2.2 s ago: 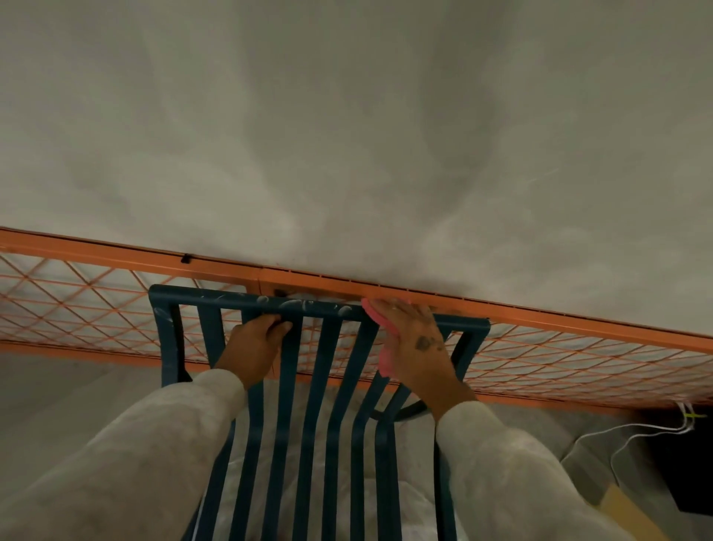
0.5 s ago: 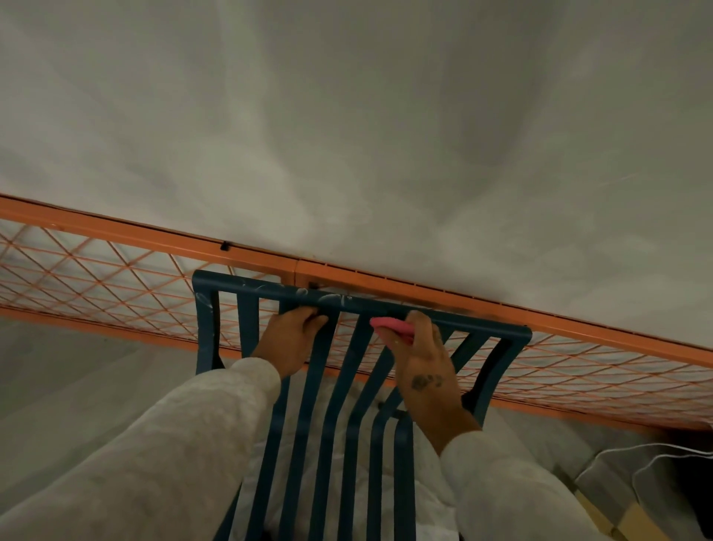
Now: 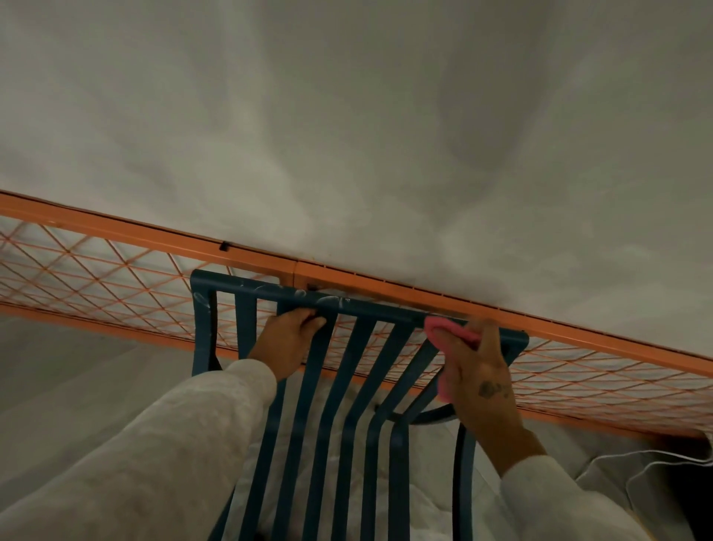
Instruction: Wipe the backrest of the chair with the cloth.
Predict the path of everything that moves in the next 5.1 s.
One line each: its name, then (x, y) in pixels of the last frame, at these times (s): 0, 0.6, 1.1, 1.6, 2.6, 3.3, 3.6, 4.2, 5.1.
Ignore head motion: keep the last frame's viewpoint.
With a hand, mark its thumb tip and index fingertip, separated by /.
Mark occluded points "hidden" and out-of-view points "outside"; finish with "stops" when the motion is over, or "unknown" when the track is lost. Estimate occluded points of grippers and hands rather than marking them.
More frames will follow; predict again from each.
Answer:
pink cloth: (447, 340) (357, 305) (456, 328) (348, 328) (377, 318) (414, 333) (330, 309) (347, 327) (329, 310)
left hand: (321, 318)/(325, 323) (318, 318)/(322, 319) (320, 318)/(323, 322) (283, 317)/(277, 313) (278, 313)/(281, 307) (280, 313)/(284, 309) (279, 313)/(285, 311) (270, 314)/(276, 317) (209, 282)/(216, 269)
right hand: (435, 343)/(438, 331) (369, 334)/(355, 281) (458, 346)/(447, 313) (352, 311)/(339, 291) (384, 365)/(362, 326) (420, 311)/(411, 295) (338, 299)/(328, 284) (353, 306)/(343, 285) (347, 324)/(319, 308)

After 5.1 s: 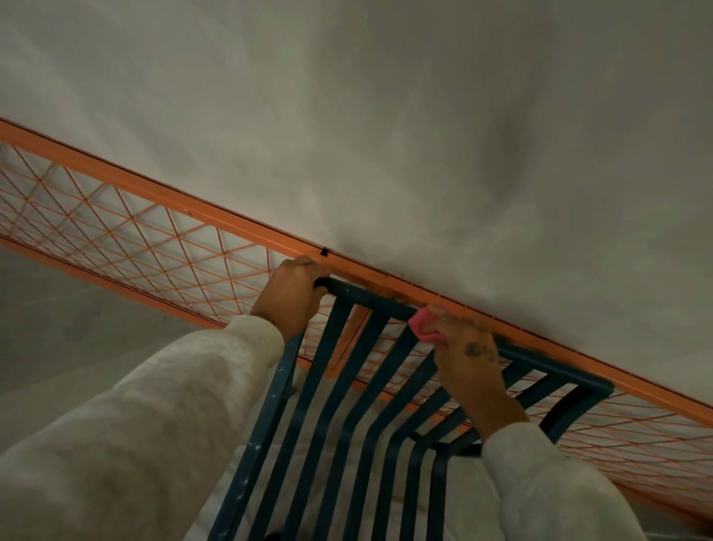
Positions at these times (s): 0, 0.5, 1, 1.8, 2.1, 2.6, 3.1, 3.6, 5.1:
pink cloth: (424, 326) (357, 301) (345, 295) (411, 320) (458, 343) (296, 274) (309, 356) (301, 336) (307, 348)
left hand: (325, 284)/(330, 273) (324, 282)/(331, 275) (321, 283)/(331, 273) (320, 286)/(329, 270) (297, 278)/(325, 263) (269, 317)/(303, 294) (260, 331)/(301, 301) (267, 327)/(301, 300) (265, 344)/(296, 320)
right hand: (440, 342)/(416, 323) (376, 316)/(348, 308) (368, 332)/(340, 305) (435, 361)/(396, 326) (467, 339)/(453, 305) (306, 317)/(283, 288) (319, 326)/(323, 314) (310, 310)/(312, 291) (308, 354)/(300, 318)

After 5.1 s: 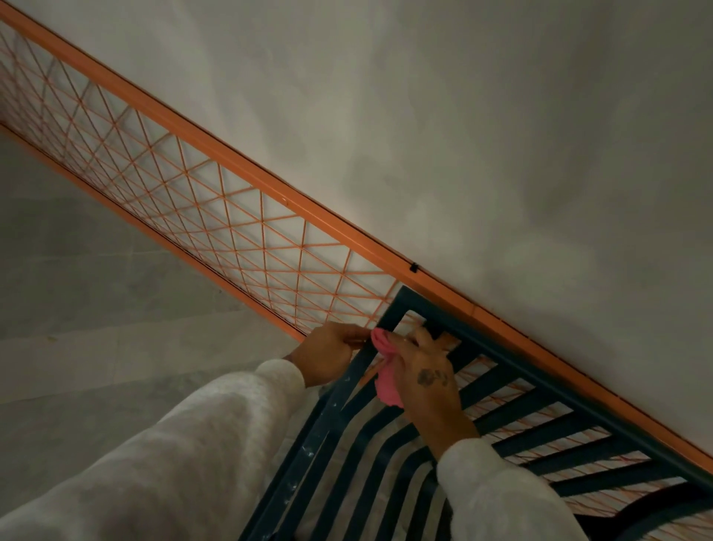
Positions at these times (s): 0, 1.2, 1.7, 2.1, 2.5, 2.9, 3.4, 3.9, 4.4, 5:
pink cloth: (387, 366) (400, 286) (382, 306) (335, 395) (343, 385) (372, 333) (341, 372) (332, 386) (322, 399) (320, 421)
left hand: (348, 353)/(380, 335) (298, 432)/(322, 416) (310, 449)/(316, 420) (311, 443)/(313, 428) (318, 441)/(315, 430) (316, 445)/(314, 432) (316, 448)/(311, 433) (249, 508)/(279, 491) (235, 533)/(264, 514) outside/(258, 530)
right hand: (386, 373)/(384, 333) (393, 329)/(387, 308) (410, 356)/(376, 323) (350, 425)/(317, 399) (347, 415)/(325, 393) (394, 365)/(361, 341) (340, 407)/(325, 389) (316, 431)/(318, 421) (322, 428)/(304, 405) (326, 439)/(302, 414)

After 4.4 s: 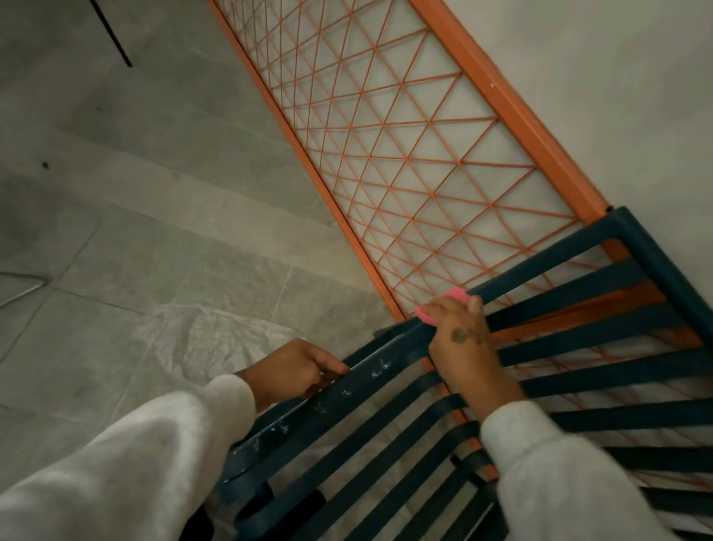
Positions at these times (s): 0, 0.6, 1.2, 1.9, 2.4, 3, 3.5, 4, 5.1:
pink cloth: (443, 303) (440, 319) (414, 333) (411, 318) (353, 368) (262, 466) (244, 458) (269, 437) (169, 443)
left hand: (318, 377)/(352, 375) (309, 390)/(344, 385) (266, 417)/(306, 409) (239, 434)/(267, 425) (232, 480)/(266, 429) (223, 507)/(237, 463) (168, 499)/(217, 477) (158, 488)/(208, 461) (167, 436)/(192, 426)
right hand: (432, 332)/(420, 301) (435, 341)/(426, 302) (417, 355)/(403, 321) (400, 335)/(403, 323) (358, 370)/(344, 348) (278, 470)/(248, 430) (238, 493)/(223, 452) (267, 468)/(252, 425) (199, 420)/(207, 406)

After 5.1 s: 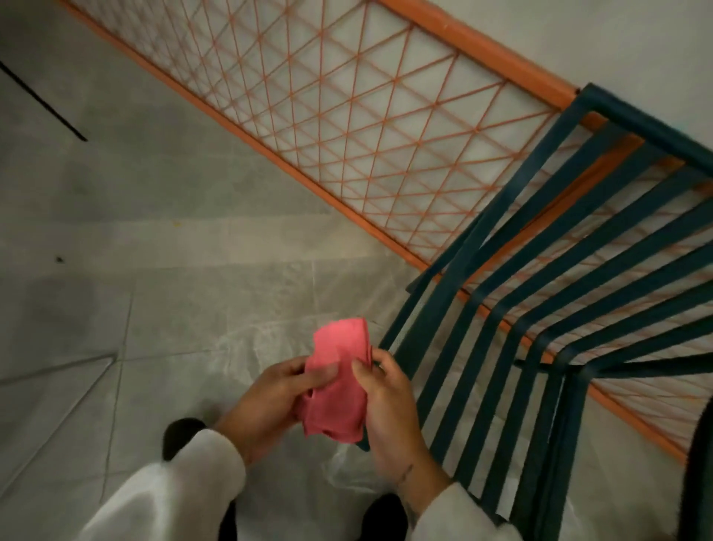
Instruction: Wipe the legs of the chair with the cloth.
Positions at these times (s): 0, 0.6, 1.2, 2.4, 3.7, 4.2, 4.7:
pink cloth: (338, 379) (309, 269) (362, 256) (369, 349) (439, 284) (432, 299) (423, 315)
left hand: (339, 370)/(344, 366) (301, 266)/(323, 252) (357, 261)/(384, 254) (337, 260)/(347, 258) (485, 235)/(489, 234) (483, 235)/(485, 237) (478, 233)/(469, 234)
right hand: (350, 357)/(349, 347) (333, 269)/(351, 261) (367, 236)/(382, 247) (360, 348)/(380, 345) (435, 292)/(441, 285) unknown

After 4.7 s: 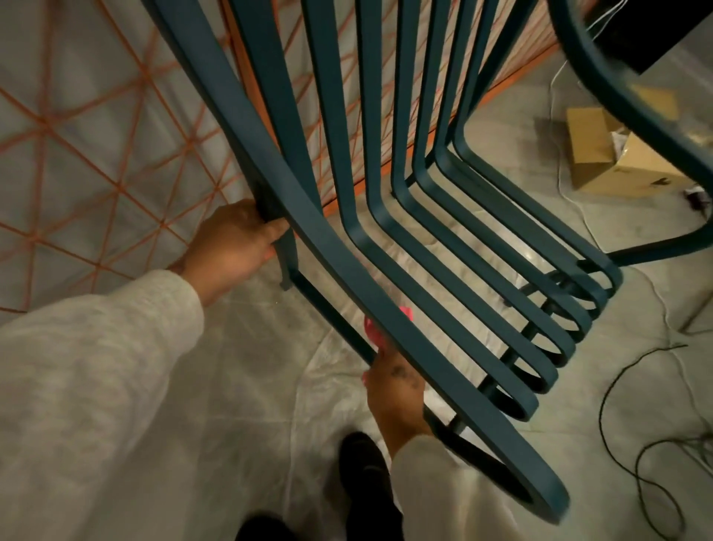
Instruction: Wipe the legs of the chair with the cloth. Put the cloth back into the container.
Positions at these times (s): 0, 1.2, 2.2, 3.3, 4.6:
pink cloth: (382, 329) (570, 509) hidden outside (536, 237)
left hand: (292, 217)/(285, 227) (576, 479)/(540, 446) unknown
right hand: (364, 350)/(356, 332) (555, 510)/(545, 449) unknown

